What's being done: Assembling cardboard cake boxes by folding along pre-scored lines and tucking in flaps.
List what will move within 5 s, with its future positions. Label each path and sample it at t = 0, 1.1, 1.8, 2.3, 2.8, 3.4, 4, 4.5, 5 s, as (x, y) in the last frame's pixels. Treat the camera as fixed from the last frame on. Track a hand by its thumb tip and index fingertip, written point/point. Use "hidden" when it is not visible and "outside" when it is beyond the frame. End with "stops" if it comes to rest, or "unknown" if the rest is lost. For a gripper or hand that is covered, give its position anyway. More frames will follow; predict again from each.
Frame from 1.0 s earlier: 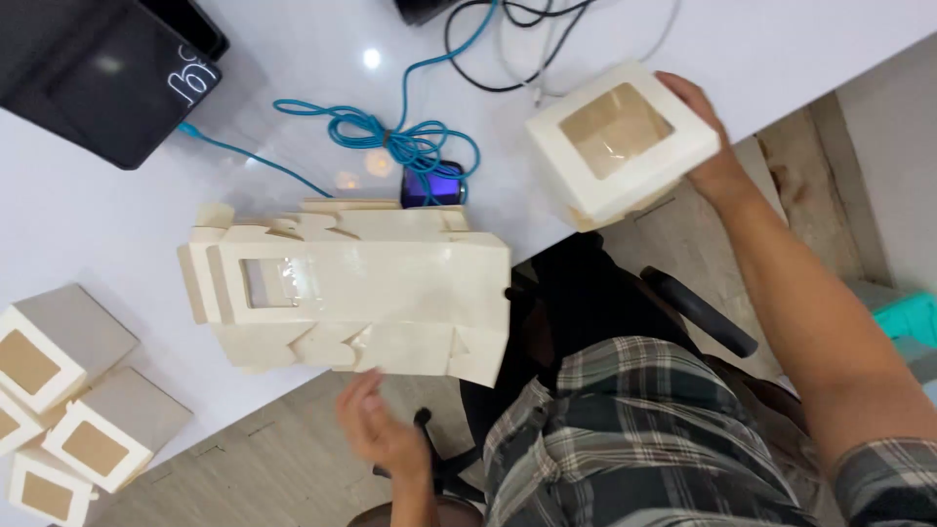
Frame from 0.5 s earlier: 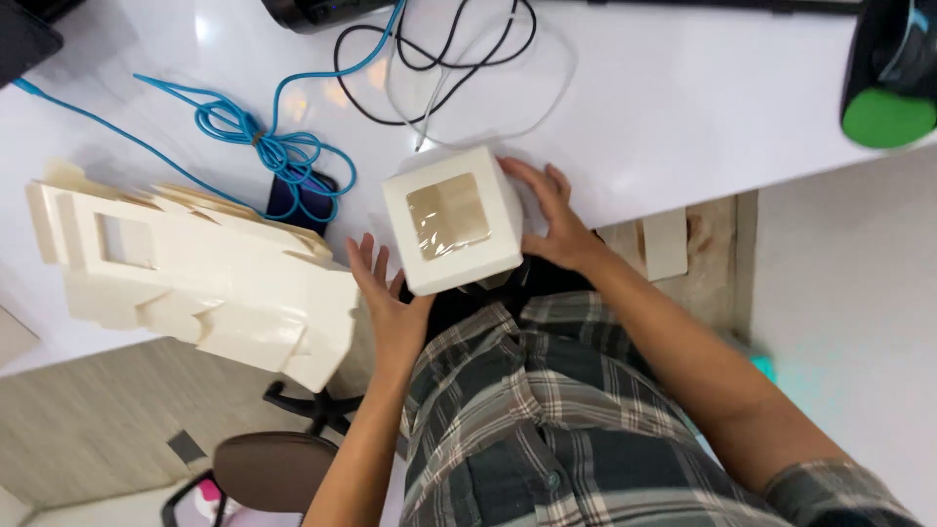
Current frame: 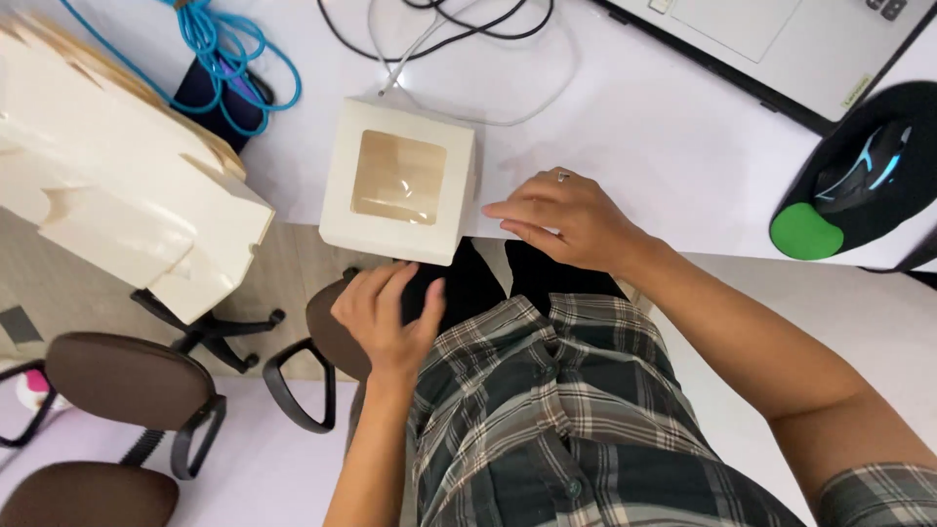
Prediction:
cream cake box with window lid: (400, 183) (462, 191) (600, 339) (506, 440) (453, 483) (508, 485) (263, 457) (92, 426) (314, 211)
left hand: (442, 278)/(413, 265) (480, 252)/(476, 259) (629, 397)/(604, 378) outside/(501, 484) outside outside/(420, 433) (202, 493)/(190, 494) (6, 472)/outside outside
right hand: (507, 222)/(486, 210) (488, 240)/(449, 234) (615, 380)/(566, 363) (539, 490)/(490, 475) (517, 472)/(536, 361) outside/(504, 348) (304, 444)/(280, 433) (172, 447)/(131, 398) (341, 287)/(284, 246)

